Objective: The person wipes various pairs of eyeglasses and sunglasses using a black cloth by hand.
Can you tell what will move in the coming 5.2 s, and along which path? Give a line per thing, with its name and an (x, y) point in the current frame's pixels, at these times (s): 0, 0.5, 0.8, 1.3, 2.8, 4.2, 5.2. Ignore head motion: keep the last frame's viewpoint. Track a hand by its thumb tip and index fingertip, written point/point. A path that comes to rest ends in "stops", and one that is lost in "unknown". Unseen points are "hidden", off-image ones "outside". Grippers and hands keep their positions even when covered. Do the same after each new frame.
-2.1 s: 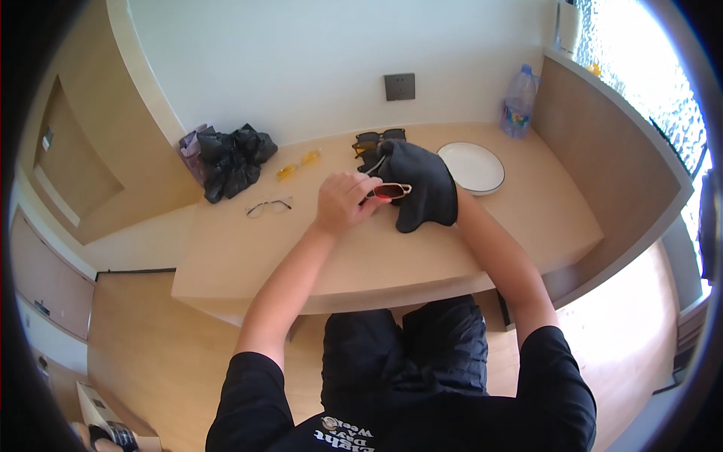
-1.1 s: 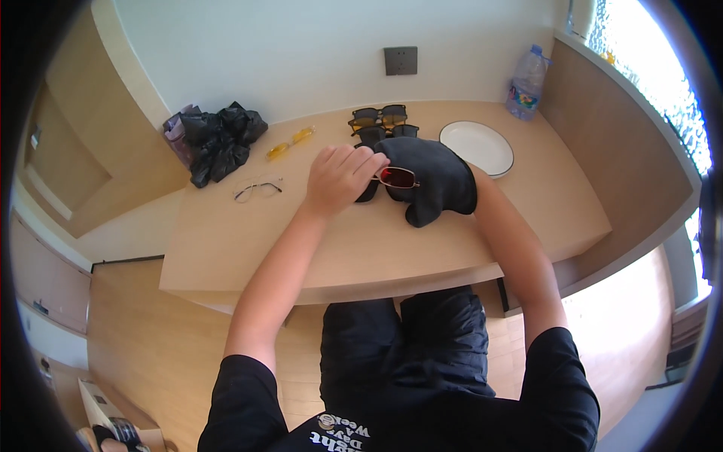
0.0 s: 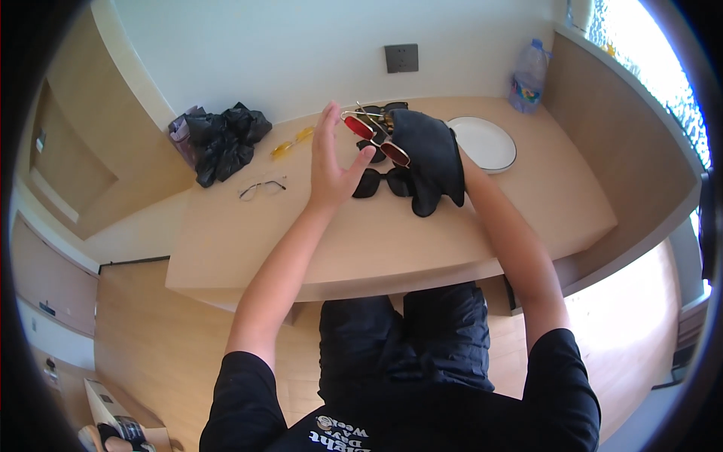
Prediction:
red-lens metal-frame sunglasses: (377, 138) (370, 150) (376, 149) (383, 134) (379, 141) (374, 161) (373, 153)
black cleaning cloth: (429, 156) (420, 150) (429, 145) (436, 143) (438, 146) (422, 151) (434, 148)
left hand: (370, 143)/(338, 107) (344, 135)/(355, 136) (347, 137)/(358, 139) (420, 322)/(420, 324) (363, 146)/(351, 142) (376, 161)/(362, 135) (355, 143)/(343, 114)
right hand: (389, 155)/(383, 128) (396, 141)/(394, 131) (407, 138)/(406, 128) (414, 125)/(417, 122) (410, 136)/(407, 120) (401, 156)/(405, 149) (406, 144)/(411, 138)

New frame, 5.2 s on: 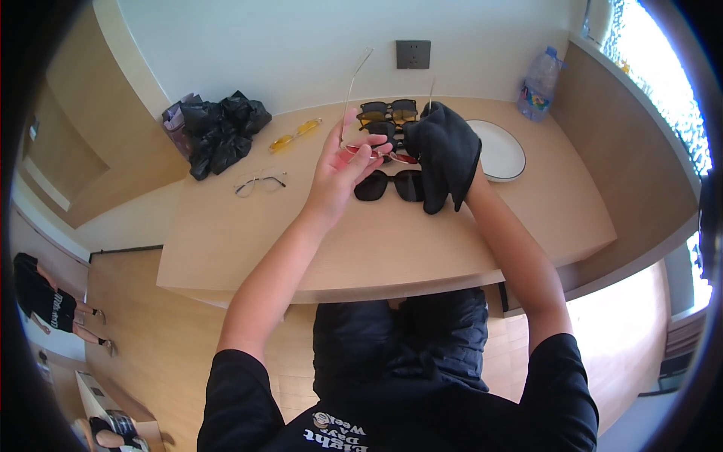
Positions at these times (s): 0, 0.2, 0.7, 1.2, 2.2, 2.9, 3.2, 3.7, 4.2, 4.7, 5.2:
red-lens metal-frame sunglasses: (382, 154) (375, 156) (396, 151) (399, 160) (396, 146) (398, 151) (381, 145) (374, 145) (378, 143) (387, 151) (391, 170)
black cleaning cloth: (445, 153) (425, 165) (454, 147) (477, 133) (449, 153) (479, 138) (487, 134) (445, 165) (442, 159) (455, 163) (473, 152)
left hand: (365, 143)/(351, 110) (363, 148)/(350, 115) (384, 161)/(377, 127) (393, 172)/(388, 138) (389, 170)/(390, 143) (390, 174)/(390, 144) (381, 163)/(375, 134) (347, 137)/(348, 121) (345, 140)/(347, 124) (350, 140)/(359, 131) (354, 143)/(374, 147)
right hand: (416, 146)/(421, 140) (403, 147)/(398, 148) (441, 114)/(431, 116) (473, 98)/(466, 94) (422, 141)/(424, 133) (442, 135)/(451, 112) (466, 114)/(472, 96) (415, 155)/(418, 148) (407, 150)/(410, 141) (417, 153)/(417, 143) (445, 150)/(450, 132)

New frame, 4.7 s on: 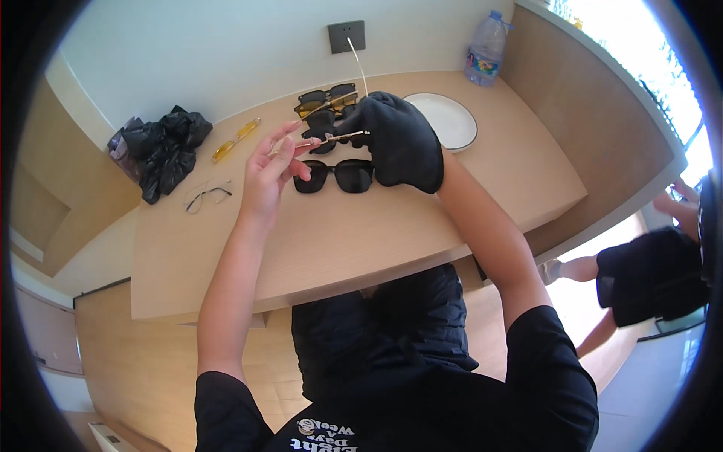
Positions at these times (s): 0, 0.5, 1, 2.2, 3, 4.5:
red-lens metal-frame sunglasses: (328, 139) (335, 158) (332, 161) (337, 124) (328, 144) (333, 136)
black cleaning cloth: (401, 140) (420, 126) (425, 117) (404, 134) (409, 141) (376, 155)
left hand: (287, 134)/(297, 123) (291, 137)/(315, 138) (286, 140)/(312, 139) (282, 133)/(289, 128) (280, 133)/(280, 115) (325, 154)/(330, 135)
right hand: (359, 136)/(358, 126) (389, 129)/(391, 109) (400, 116)/(397, 100) (370, 107)/(367, 111) (393, 163)/(385, 149) (345, 162)/(347, 147)

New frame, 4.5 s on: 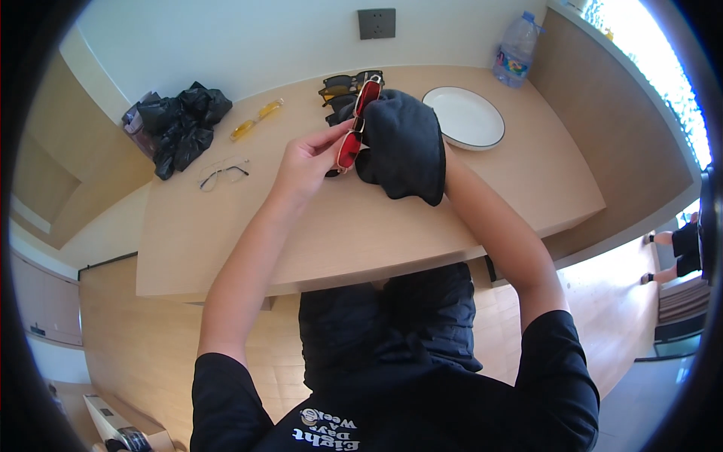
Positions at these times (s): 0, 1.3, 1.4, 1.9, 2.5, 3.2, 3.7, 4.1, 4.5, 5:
red-lens metal-frame sunglasses: (358, 123) (308, 125) (308, 122) (352, 122) (349, 134) (234, 196) (225, 194) stops
black cleaning cloth: (401, 146) (390, 148) (396, 146) (423, 135) (417, 137) (439, 112) (439, 117) (437, 115) (440, 116) (444, 113)
large black sunglasses: (355, 168) (355, 168) (355, 168) (355, 168) (355, 168) (355, 168) (355, 168) (355, 168) (354, 165) (343, 144)
left hand: (348, 140)/(355, 122) (306, 113)/(314, 113) (306, 114)/(312, 108) (357, 169)/(350, 113) (354, 149)/(349, 122) (230, 198)/(233, 183) (221, 196)/(221, 186) (229, 167)/(229, 152) (341, 168)/(345, 155) (341, 157)/(336, 148)
right hand: (369, 151)/(371, 135) (351, 141)/(352, 130) (355, 135)/(352, 124) (391, 120)/(390, 105) (383, 119)/(380, 102) (416, 97)/(423, 74) (418, 80)/(426, 62) (412, 86)/(423, 57) (414, 107)/(428, 71) (416, 115)/(422, 88)

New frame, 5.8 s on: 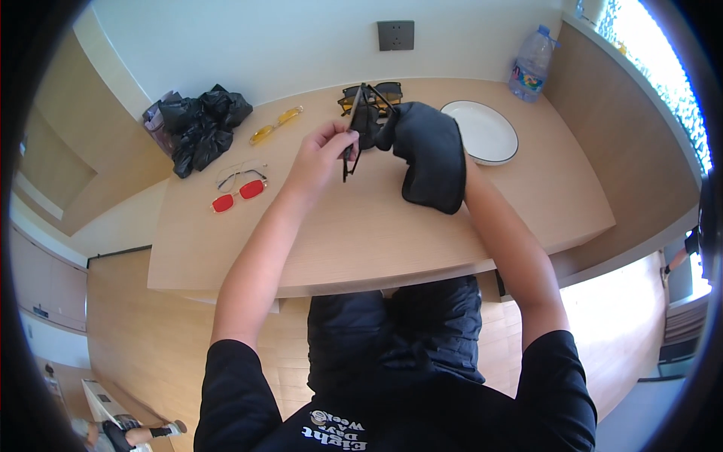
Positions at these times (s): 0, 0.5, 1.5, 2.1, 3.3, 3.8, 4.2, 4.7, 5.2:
black cleaning cloth: (430, 153) (428, 153) (447, 141) (419, 166) (455, 140) (449, 141) (419, 162) (435, 148) (439, 143)
large black sunglasses: (354, 130) (330, 122) (382, 124) (355, 123) (376, 155) (369, 142) (363, 127) (384, 125) (388, 127)
left hand: (353, 133)/(354, 140) (331, 116)/(341, 122) (389, 155)/(348, 94) (351, 139)/(352, 96) (370, 160)/(377, 133) (364, 154)/(371, 117) (368, 144)/(359, 94) (404, 168)/(377, 103) (381, 166)/(397, 112)
right hand: (398, 146)/(398, 142) (385, 146)/(382, 140) (416, 135)/(412, 121) (400, 163)/(383, 155) (417, 137)/(416, 109) (409, 152)/(408, 123) (404, 179)/(388, 155) (397, 165)/(388, 122) (416, 165)/(399, 118)

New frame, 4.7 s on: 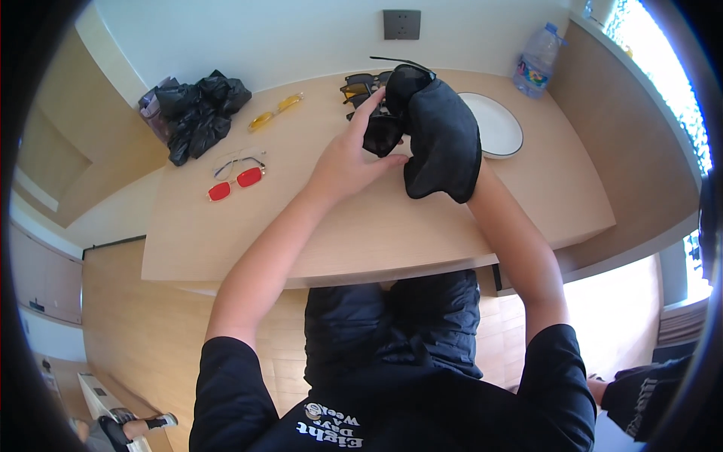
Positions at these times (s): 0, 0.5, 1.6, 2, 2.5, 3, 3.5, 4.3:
black cleaning cloth: (442, 138) (446, 133) (437, 137) (444, 137) (457, 154) (433, 131) (430, 131) (434, 136)
large black sunglasses: (392, 111) (397, 113) (390, 112) (392, 111) (355, 93) (392, 125) (383, 131) (376, 118)
left hand: (408, 157)/(382, 90) (384, 154)/(403, 100) (386, 131)/(378, 97) (381, 126)/(380, 96) (337, 96)/(341, 83) (373, 145)/(397, 106) (367, 130)/(381, 99) (339, 104)/(356, 95)
right hand: (401, 154)/(393, 109) (421, 155)/(405, 105) (404, 142)/(386, 113) (404, 161)/(388, 107) (448, 155)/(441, 139) (399, 143)/(397, 109) (400, 140)/(396, 97) (398, 123)/(383, 109)

